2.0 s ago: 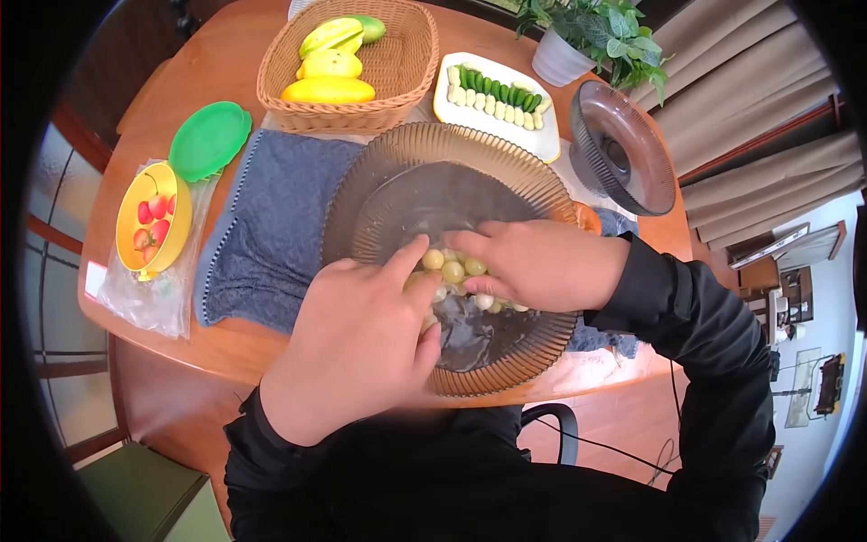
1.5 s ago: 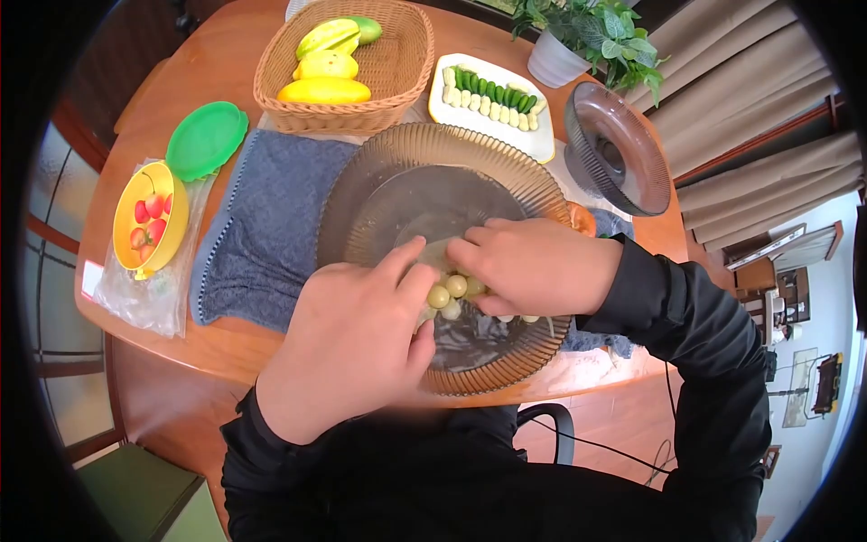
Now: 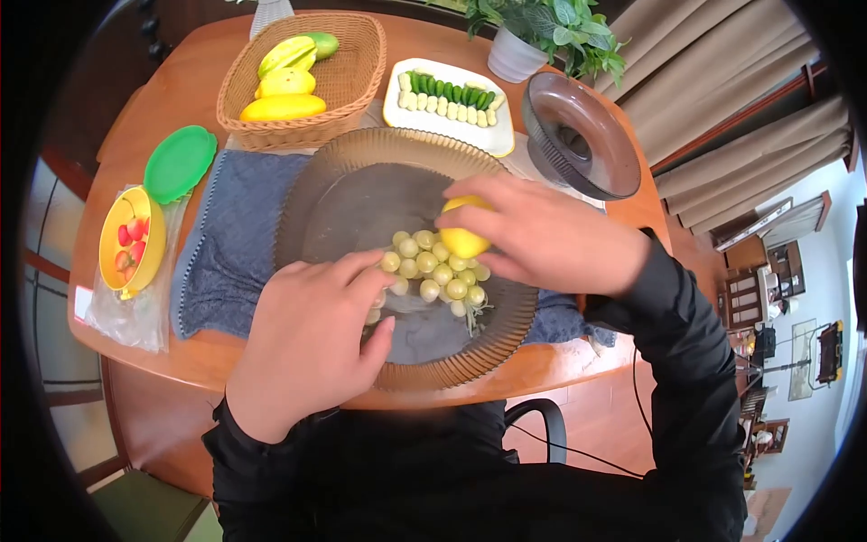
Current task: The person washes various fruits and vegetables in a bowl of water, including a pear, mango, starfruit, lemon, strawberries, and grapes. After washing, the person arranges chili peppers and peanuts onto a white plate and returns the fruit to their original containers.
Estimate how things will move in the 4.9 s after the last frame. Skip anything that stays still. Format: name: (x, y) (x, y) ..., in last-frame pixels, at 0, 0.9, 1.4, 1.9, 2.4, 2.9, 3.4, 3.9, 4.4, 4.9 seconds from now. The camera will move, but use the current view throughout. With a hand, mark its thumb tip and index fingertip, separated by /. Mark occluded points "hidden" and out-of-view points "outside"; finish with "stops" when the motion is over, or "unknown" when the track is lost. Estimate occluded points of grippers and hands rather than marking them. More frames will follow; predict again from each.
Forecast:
bunch of green grapes: (433, 271) (423, 287) stops
yellow lemon: (466, 226) (431, 225) (434, 232) (449, 230) (459, 243) (472, 259) (454, 240) (465, 240) (469, 238) (473, 252)
right hand: (490, 254)/(456, 217) (442, 252)/(416, 242) (455, 264)/(433, 245) (454, 264)/(448, 242) (451, 263)/(454, 244) (438, 257)/(448, 250) (459, 267)/(433, 229) (453, 258)/(450, 239) (449, 257)/(451, 226) (477, 271)/(455, 236)

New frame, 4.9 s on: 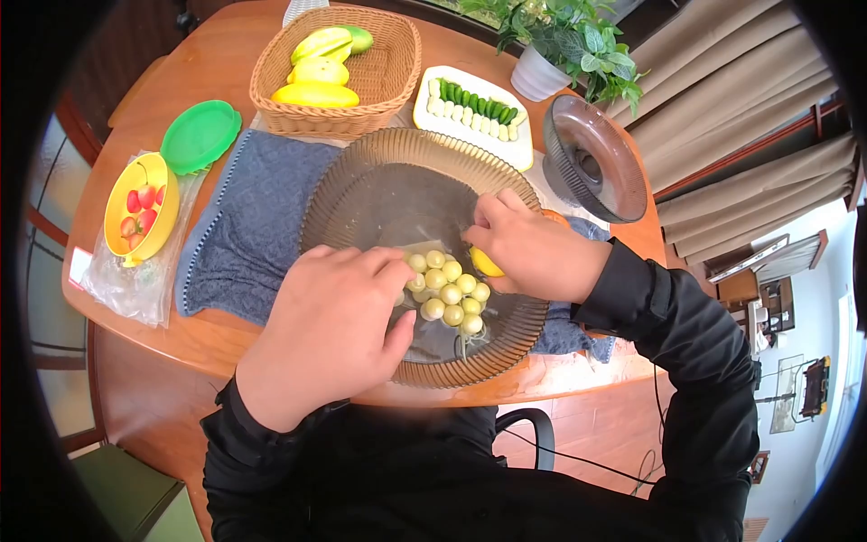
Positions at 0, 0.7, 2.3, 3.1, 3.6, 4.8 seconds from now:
bunch of green grapes: (443, 287) (439, 286) hidden (443, 288) (442, 286) (461, 286)
yellow lemon: (489, 259) hidden (492, 220) (620, 152) (617, 161) (625, 166)
large dark green lime: hidden hidden hidden (593, 265) (593, 265) (621, 261)
right hand: (491, 278)/(474, 242) (474, 243)/(484, 235) (481, 249)/(471, 198) (612, 159)/(613, 130) (614, 172)/(610, 145) (581, 283)/(601, 259)

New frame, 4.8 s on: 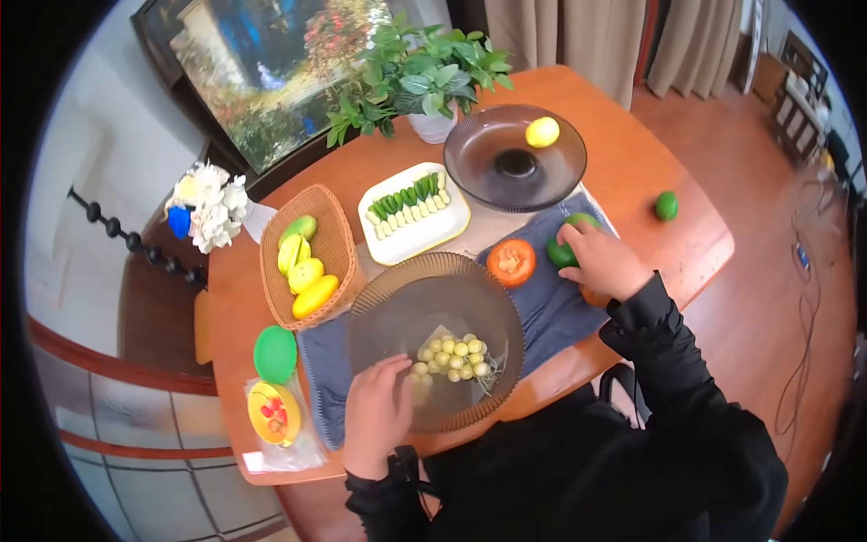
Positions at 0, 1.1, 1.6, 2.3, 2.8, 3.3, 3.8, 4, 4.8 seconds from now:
bunch of green grapes: (450, 359) (456, 363) (456, 372) (459, 374) (460, 377) (457, 372) stops
large dark green lime: (562, 252) (465, 328) (471, 327) (470, 333) (470, 337) (468, 335) (466, 334) (466, 329) (464, 336)
left hand: (409, 383)/(406, 365) (451, 378)/(438, 340) (457, 382)/(445, 346) stops
right hand: (565, 272)/(567, 242) (468, 351)/(460, 313) (476, 344)/(464, 327) (460, 335)/(472, 334) (461, 354)/(470, 322) (464, 342)/(471, 329) stops

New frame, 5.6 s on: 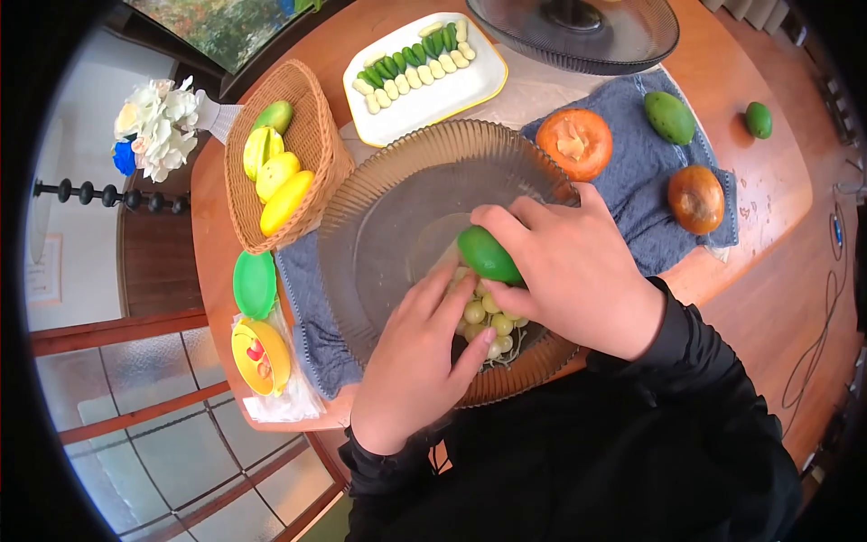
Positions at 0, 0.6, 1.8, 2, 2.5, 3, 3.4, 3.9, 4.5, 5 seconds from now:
large dark green lime: (490, 256) (492, 270) (502, 243) (502, 245) (501, 258) (498, 258) (487, 228) (542, 157) (622, 1) (623, 5)
left hand: (488, 336)/(469, 277) (486, 335)/(450, 246) (487, 334)/(464, 260) (487, 335)/(464, 261) (489, 334)/(465, 258) (488, 336)/(466, 271) (484, 334)/(453, 256) stops
right hand: (498, 285)/(488, 221) (484, 268)/(491, 227) (512, 265)/(479, 227) (503, 276)/(491, 237) (484, 291)/(511, 235) (477, 271)/(518, 241) (486, 258)/(487, 206) (562, 192)/(560, 123) (634, 13)/outside (636, 18)/outside

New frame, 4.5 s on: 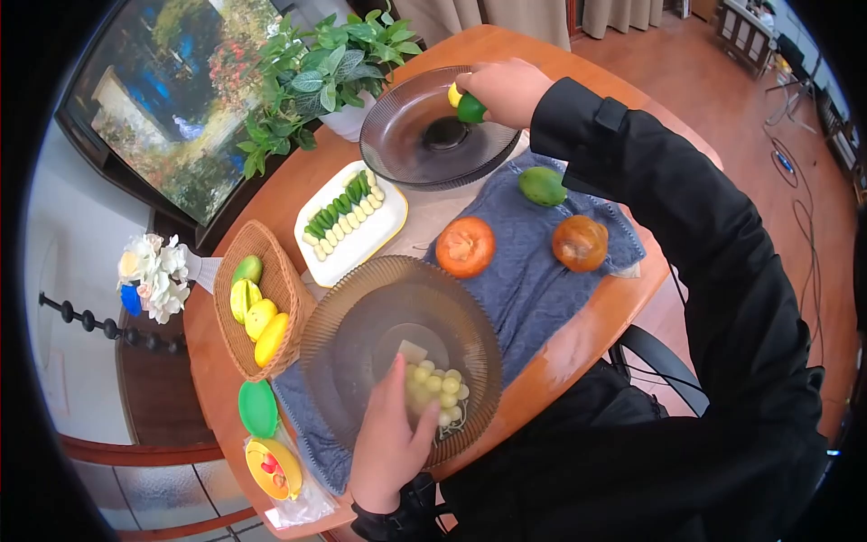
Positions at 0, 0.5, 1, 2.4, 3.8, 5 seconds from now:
speckled green mango: (543, 186) (543, 186) (543, 186) (424, 336) (408, 336) (413, 334)
right hand: (486, 112)/(464, 90) (493, 112)/(475, 91) (546, 181)/(552, 154) (438, 338)/(411, 325) (426, 360)/(390, 333) (431, 354)/(400, 323)

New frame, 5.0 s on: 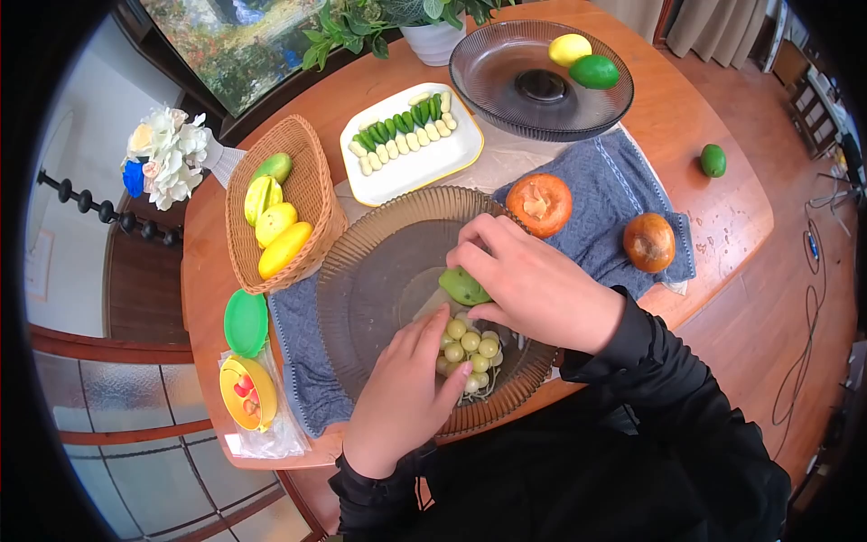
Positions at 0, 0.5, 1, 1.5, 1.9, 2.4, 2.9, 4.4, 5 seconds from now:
speckled green mango: (467, 283) (470, 272) (469, 278) (473, 291) (471, 307) (465, 299) (458, 288) (587, 84) (591, 95)
left hand: (466, 367)/(442, 306) (465, 368)/(441, 306) (467, 368)/(442, 308) (468, 369)/(443, 308) (469, 369)/(443, 310) (468, 368)/(442, 309) (468, 367)/(433, 307) (466, 370)/(421, 295) unknown
right hand: (478, 310)/(460, 267) (484, 299)/(460, 275) (481, 296)/(457, 275) (485, 300)/(471, 286) (462, 327)/(473, 297) (460, 324)/(462, 297) (472, 319)/(440, 282) (605, 99)/(594, 67) (606, 105)/(602, 81)

